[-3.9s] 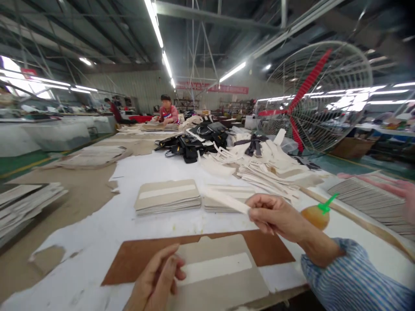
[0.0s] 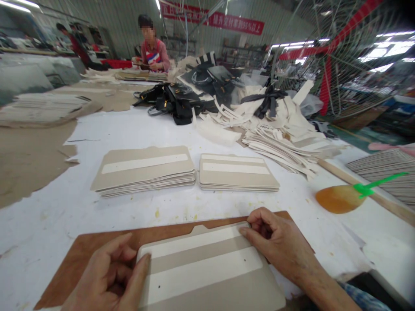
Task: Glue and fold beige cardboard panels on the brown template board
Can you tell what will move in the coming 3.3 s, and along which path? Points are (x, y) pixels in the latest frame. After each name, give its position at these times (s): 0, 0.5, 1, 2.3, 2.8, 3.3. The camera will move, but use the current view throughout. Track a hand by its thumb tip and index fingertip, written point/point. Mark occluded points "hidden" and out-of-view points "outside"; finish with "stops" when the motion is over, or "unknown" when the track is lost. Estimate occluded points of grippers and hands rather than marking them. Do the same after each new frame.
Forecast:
beige cardboard panel: (207, 275) (207, 275) (207, 275) (207, 275) (204, 276) (237, 225)
narrow white strip: (195, 241) (196, 240) (200, 241) (200, 241) (196, 243) (232, 197)
right hand: (245, 227)/(251, 232) (245, 226)/(248, 239) (279, 231)/(263, 236) (250, 242)/(243, 233) (255, 277)/(251, 245) (293, 219)/(280, 197)

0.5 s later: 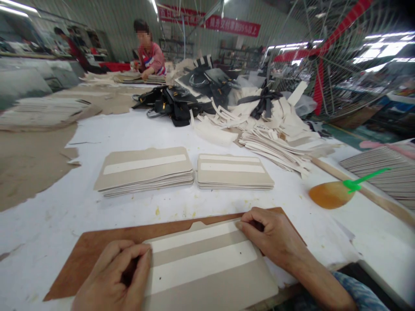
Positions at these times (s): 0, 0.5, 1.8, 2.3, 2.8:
beige cardboard panel: (206, 266) (206, 266) (206, 266) (203, 268) (231, 219)
narrow white strip: (195, 236) (198, 236) (198, 236) (195, 237) (227, 193)
left hand: (147, 252)/(146, 255) (180, 289)/(172, 257) (201, 283)/(180, 247) (152, 303)/(132, 267) unknown
right hand: (241, 222)/(244, 234) (270, 224)/(256, 229) (246, 236)/(239, 228) (250, 268)/(246, 239) (284, 212)/(273, 193)

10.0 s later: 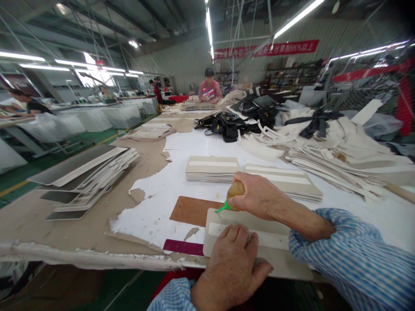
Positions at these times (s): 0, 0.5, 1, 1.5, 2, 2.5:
amber glue bottle with green nozzle: (235, 193) (249, 193) (269, 193) (296, 197) (324, 203) (330, 207)
left hand: (269, 266)/(258, 246) (268, 265)/(257, 241) (266, 263)/(257, 239) (261, 261)/(255, 235) stops
right hand: (234, 198)/(237, 191) (246, 199)/(250, 192) (265, 202)/(270, 195) (289, 202)/(296, 199) (315, 206)/(322, 204) (321, 210)/(328, 209)

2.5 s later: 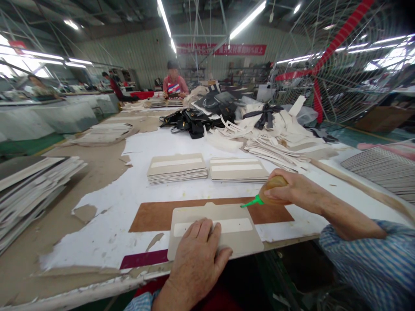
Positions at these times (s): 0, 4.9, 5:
amber glue bottle with green nozzle: (272, 188) (337, 187) (337, 187)
left hand: (226, 249)/(220, 227) (189, 235)/(187, 237) (184, 234)/(183, 233)
right hand: (266, 192)/(272, 190) (262, 218)/(263, 222) (256, 219)/(257, 226)

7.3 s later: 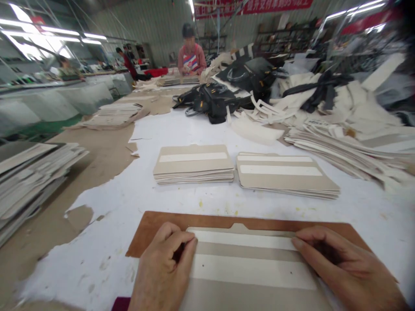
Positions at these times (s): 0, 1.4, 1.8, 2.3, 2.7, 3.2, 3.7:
left hand: (192, 240)/(194, 248) (179, 237)/(177, 231) (241, 275)/(229, 240) (237, 265)/(222, 243) (179, 255)/(177, 243) (181, 263)/(192, 244) (187, 256)/(193, 238)
right hand: (296, 243)/(297, 243) (345, 225)/(331, 229) (288, 264)/(270, 254) (272, 248)/(265, 248) (343, 279)/(317, 258) (317, 298)/(289, 272) (266, 271)/(255, 253)

